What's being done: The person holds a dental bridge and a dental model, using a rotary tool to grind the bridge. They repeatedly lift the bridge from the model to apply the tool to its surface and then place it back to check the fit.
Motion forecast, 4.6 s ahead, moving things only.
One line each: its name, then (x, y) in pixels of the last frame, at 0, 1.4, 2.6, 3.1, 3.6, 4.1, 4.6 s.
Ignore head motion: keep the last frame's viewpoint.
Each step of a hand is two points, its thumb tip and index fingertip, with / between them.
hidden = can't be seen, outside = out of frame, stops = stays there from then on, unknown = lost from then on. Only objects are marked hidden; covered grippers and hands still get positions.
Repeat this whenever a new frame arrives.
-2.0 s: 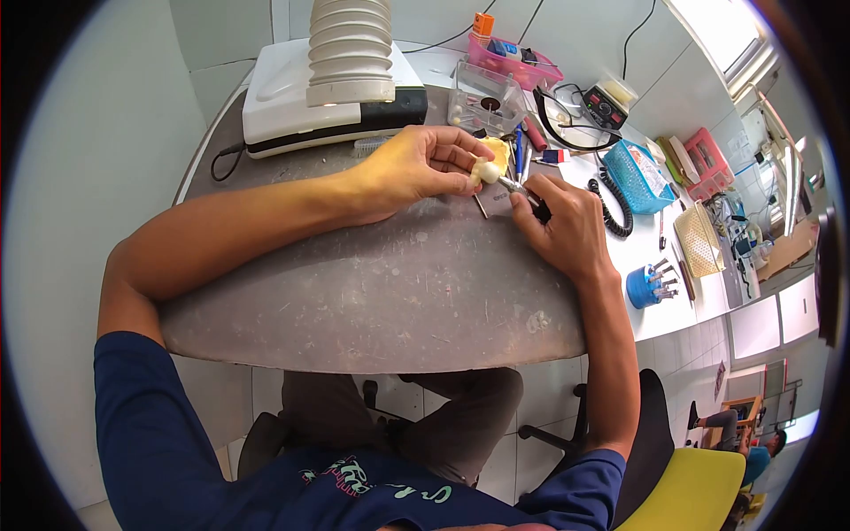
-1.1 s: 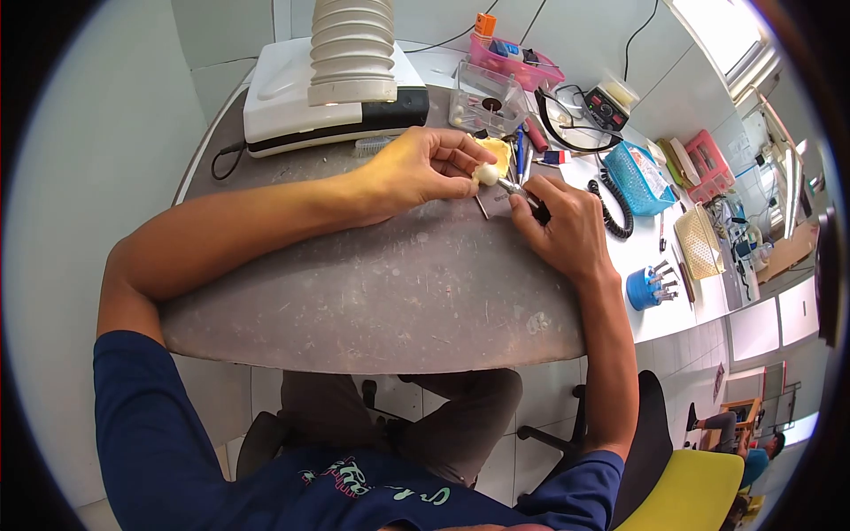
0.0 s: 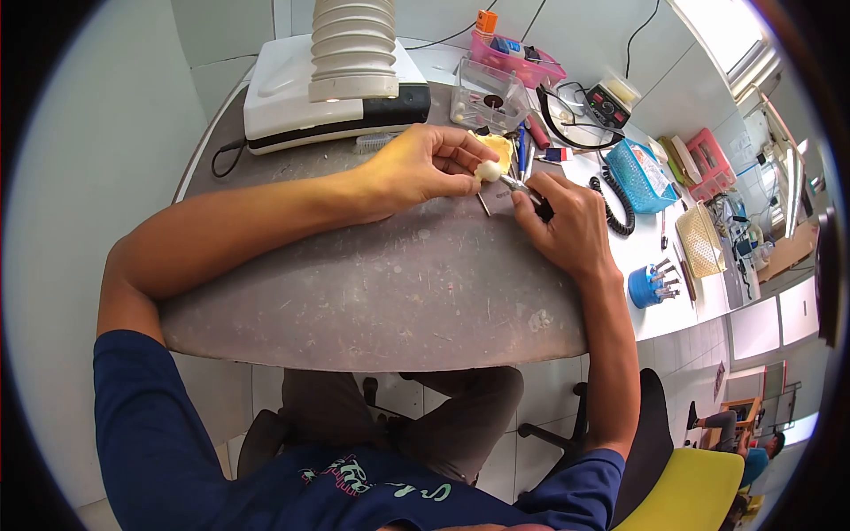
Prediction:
small ivory dental bridge: (478, 173) (475, 173) (475, 178) (476, 176) (473, 172) (472, 155) (475, 166)
rotary handpiece with white polishing tip: (526, 192) (520, 198) (528, 199) (518, 203) (519, 202) (532, 196) (513, 210)
left hand: (478, 187)/(494, 163) (482, 153)/(489, 156) (484, 157)/(487, 155) (489, 158)/(487, 156) (482, 153)/(489, 156) (476, 170)/(482, 152) (470, 168)/(470, 159)
right hand: (518, 193)/(529, 188) (510, 203)/(526, 195) (517, 202)/(531, 196) (511, 207)/(525, 199) (509, 206)/(526, 200) (523, 199)/(539, 191) (507, 212)/(521, 200)

